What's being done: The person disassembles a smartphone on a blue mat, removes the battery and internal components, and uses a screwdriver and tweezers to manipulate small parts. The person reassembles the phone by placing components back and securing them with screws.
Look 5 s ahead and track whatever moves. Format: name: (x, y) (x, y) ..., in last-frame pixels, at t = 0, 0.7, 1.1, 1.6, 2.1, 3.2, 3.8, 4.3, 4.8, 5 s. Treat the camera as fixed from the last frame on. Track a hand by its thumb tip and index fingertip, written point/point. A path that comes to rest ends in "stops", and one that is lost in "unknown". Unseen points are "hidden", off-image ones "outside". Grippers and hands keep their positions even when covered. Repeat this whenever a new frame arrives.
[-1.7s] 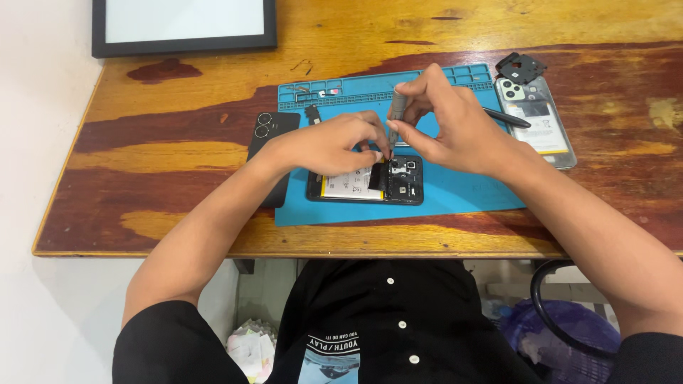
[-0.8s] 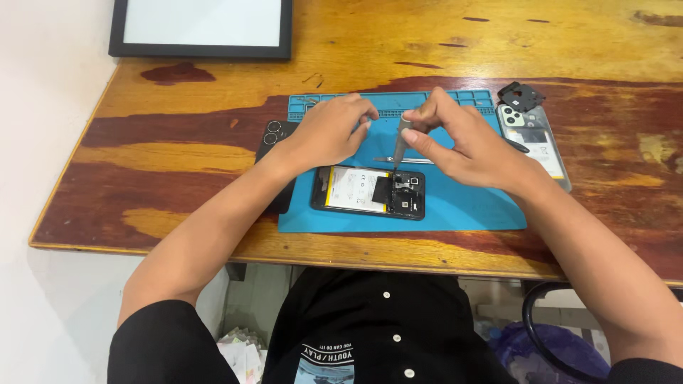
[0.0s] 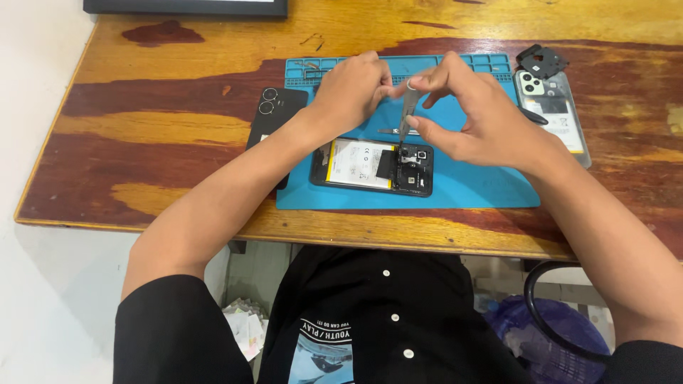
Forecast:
gray precision screwdriver: (408, 111) (409, 102) (454, 55) (455, 57) (457, 57) (461, 48) stops
opened smartphone with exposed battery: (372, 166) (372, 166) (372, 166) (372, 166) (372, 166) (372, 166) (370, 165) (373, 144) (365, 157) (365, 157)
thin metal pry tool: (418, 133) (418, 133) (418, 133) (418, 133) (418, 133) (418, 133) (418, 133) (431, 118) stops
left hand: (391, 92)/(383, 88) (391, 85)/(380, 93) (393, 64)/(388, 99) (396, 65)/(393, 101) (397, 65)/(393, 102) (389, 67)/(407, 81) (360, 193)/(377, 133) (365, 175)/(370, 114) (378, 129)/(375, 109) (381, 119)/(374, 112)
right hand: (413, 124)/(425, 89) (404, 116)/(422, 77) (439, 68)/(494, 44) (439, 70)/(494, 44) (442, 66)/(499, 44) (452, 63)/(506, 39) (452, 55)/(496, 31) stops

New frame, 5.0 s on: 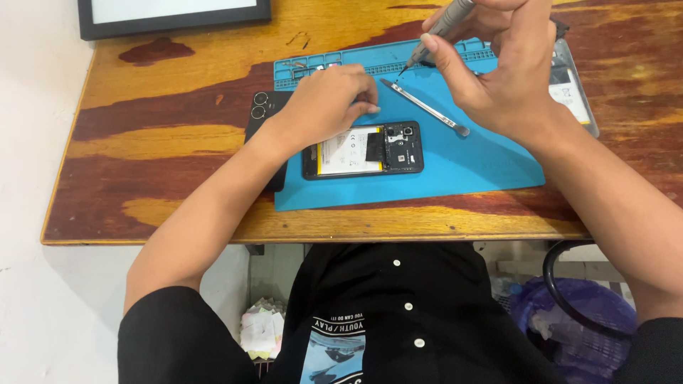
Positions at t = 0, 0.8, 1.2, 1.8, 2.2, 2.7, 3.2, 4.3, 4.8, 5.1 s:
gray precision screwdriver: (441, 28) (439, 31) (439, 31) (440, 37) (436, 42) (436, 43) (437, 43) (420, 108) (414, 124) (415, 134)
left hand: (376, 111)/(369, 103) (377, 113)/(369, 107) (381, 84)/(362, 85) (371, 48)/(371, 80) (379, 54)/(378, 86) (380, 54)/(379, 86) (381, 55)/(379, 86) (404, 169)/(408, 164) (401, 172)/(386, 167) (398, 165)/(394, 160)
right hand: (435, 35)/(473, 10) (433, 39)/(474, 11) (431, 38)/(478, 7) (427, 51)/(480, 19) (424, 55)/(476, 26) (424, 55)/(475, 26) (426, 57)/(476, 28) (426, 118)/(436, 75) (420, 136)/(422, 93) (423, 139)/(428, 108)

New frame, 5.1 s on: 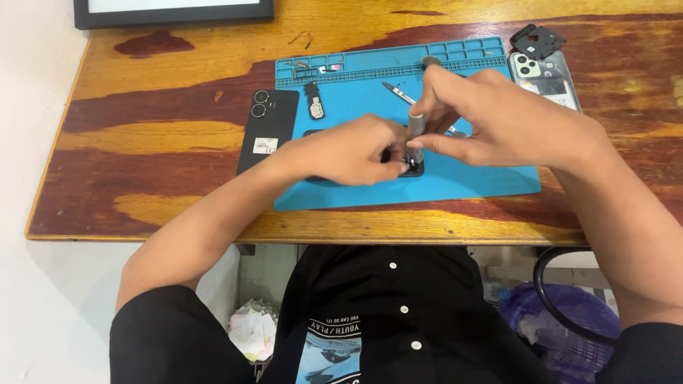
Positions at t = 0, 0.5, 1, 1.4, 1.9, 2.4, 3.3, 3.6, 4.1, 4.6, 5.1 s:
gray precision screwdriver: (415, 138) (433, 136) (440, 132) (427, 130) (427, 128) (421, 132) (478, 18) (473, 23) (474, 27) (454, 61) (413, 124)
thin metal pry tool: (426, 110) (426, 110) (415, 113) (407, 117) stops
left hand: (397, 168)/(392, 163) (375, 89)/(378, 74) (390, 100)/(383, 95) (407, 95)/(407, 89) (410, 90)/(403, 86) (412, 95)/(402, 94) (414, 58)/(413, 83) (411, 61)/(412, 85) (407, 59)/(404, 87) (412, 122)/(418, 124) (395, 177)/(403, 167)
right hand: (423, 144)/(429, 113) (446, 133)/(451, 121) (455, 133)/(471, 116) (442, 141)/(446, 110) (433, 149)/(442, 111) (430, 150)/(433, 120) (487, 31)/(546, 6) (478, 30)/(536, 9) (476, 32)/(538, 12) (458, 69)/(502, 32) (419, 133)/(429, 98)

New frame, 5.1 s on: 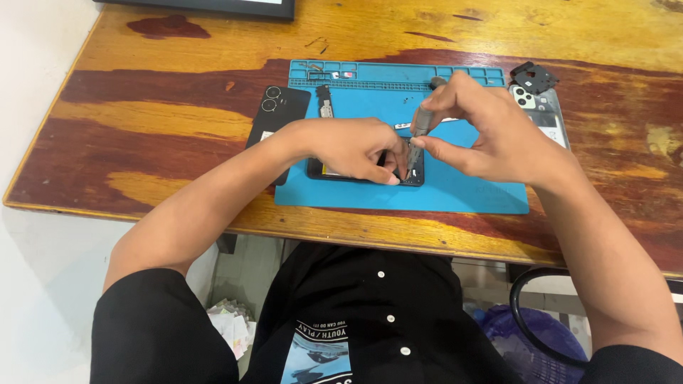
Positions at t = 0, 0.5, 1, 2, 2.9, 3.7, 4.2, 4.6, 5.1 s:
gray precision screwdriver: (417, 135) (413, 141) (416, 149) (435, 143) (431, 131) (417, 145) (471, 64) (473, 63) (480, 59)
left hand: (392, 186)/(399, 178) (391, 185)/(397, 176) (388, 155)/(398, 153) (406, 103)/(414, 92) (417, 77)/(408, 72) (418, 93)/(409, 90) (411, 76)/(415, 89) (412, 77)/(418, 91) (413, 79)/(417, 95)
right hand: (421, 146)/(435, 113) (416, 151)/(426, 120) (424, 157)/(439, 133) (453, 159)/(464, 135) (426, 151)/(453, 119) (420, 152)/(434, 121) (470, 62)/(520, 53) (475, 61)/(525, 62) (481, 57)/(530, 59)

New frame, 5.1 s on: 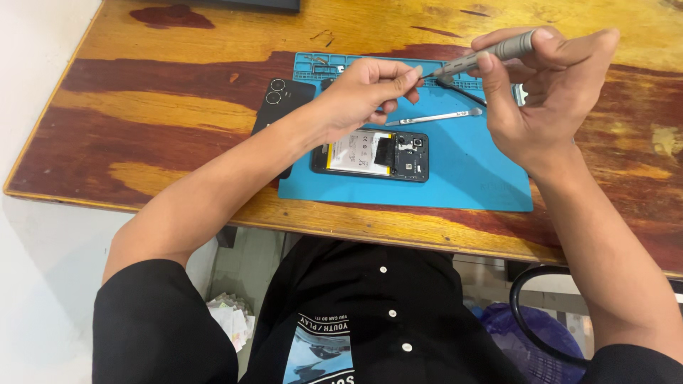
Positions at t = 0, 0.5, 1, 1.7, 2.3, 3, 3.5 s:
gray precision screwdriver: (489, 54) (493, 50) (462, 75) (434, 72) (326, 89) (327, 95) (316, 99)
left hand: (419, 75)/(422, 91) (419, 73)/(427, 87) (411, 134)/(430, 121) (380, 119)/(392, 123) (316, 126)/(327, 131) (321, 124)/(331, 127) (306, 97)/(317, 100)
right hand: (490, 53)/(540, 55) (499, 44)/(547, 48) (458, 63)/(498, 56) (428, 66)/(467, 49) (319, 90)/(330, 67) (326, 96)/(335, 77) (315, 95)/(324, 84)

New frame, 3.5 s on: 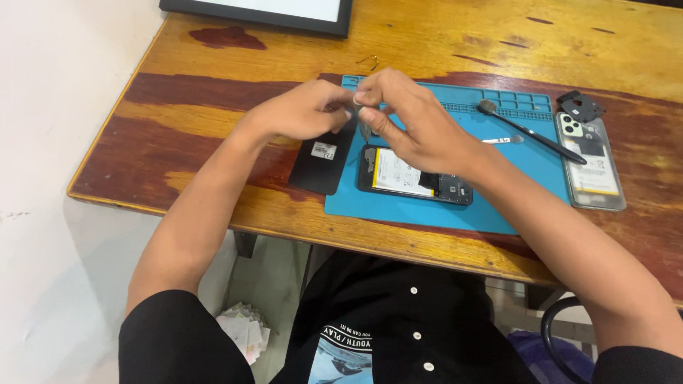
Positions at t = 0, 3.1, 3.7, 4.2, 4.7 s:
gray precision screwdriver: (363, 119) (470, 12) (461, 8) stops
left hand: (346, 116)/(354, 119) (391, 37)/(392, 66) (394, 31)/(401, 63) stops
right hand: (363, 116)/(372, 105) outside (468, 20)/outside (469, 19)/(492, 2) (472, 23)/outside

